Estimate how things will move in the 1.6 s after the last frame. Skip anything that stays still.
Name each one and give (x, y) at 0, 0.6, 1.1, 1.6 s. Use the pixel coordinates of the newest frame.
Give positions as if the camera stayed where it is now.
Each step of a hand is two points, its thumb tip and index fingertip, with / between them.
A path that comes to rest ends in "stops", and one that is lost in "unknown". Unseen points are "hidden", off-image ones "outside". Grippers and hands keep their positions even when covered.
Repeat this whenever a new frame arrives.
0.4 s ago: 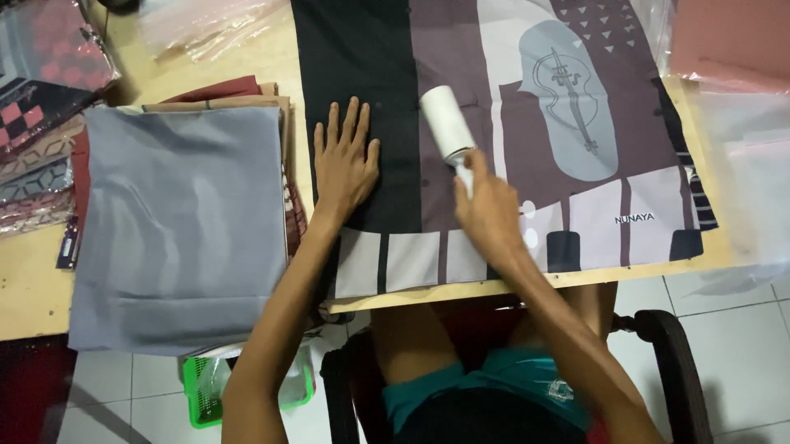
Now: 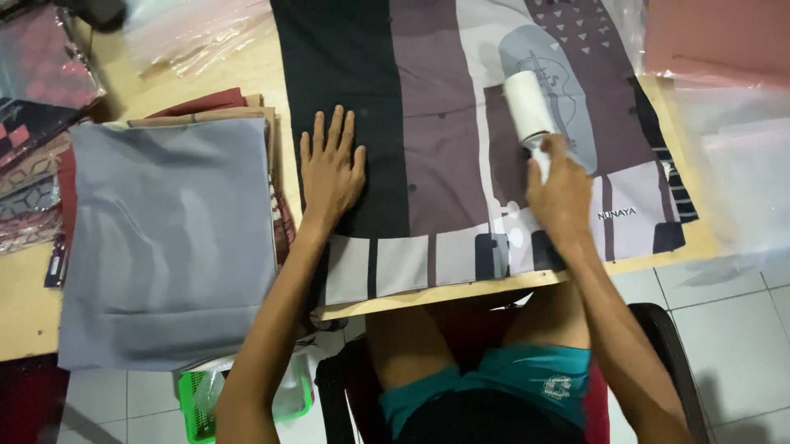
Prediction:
white lint roller: (531, 116) (644, 172) (669, 193) (717, 196)
left hand: (363, 148)/(352, 112) (427, 175)/(405, 121) (510, 254)/(516, 208) (586, 78)/(640, 59)
right hand: (531, 165)/(542, 150) (634, 233)/(653, 220) (665, 246)/(683, 230) (668, 238)/(691, 233)

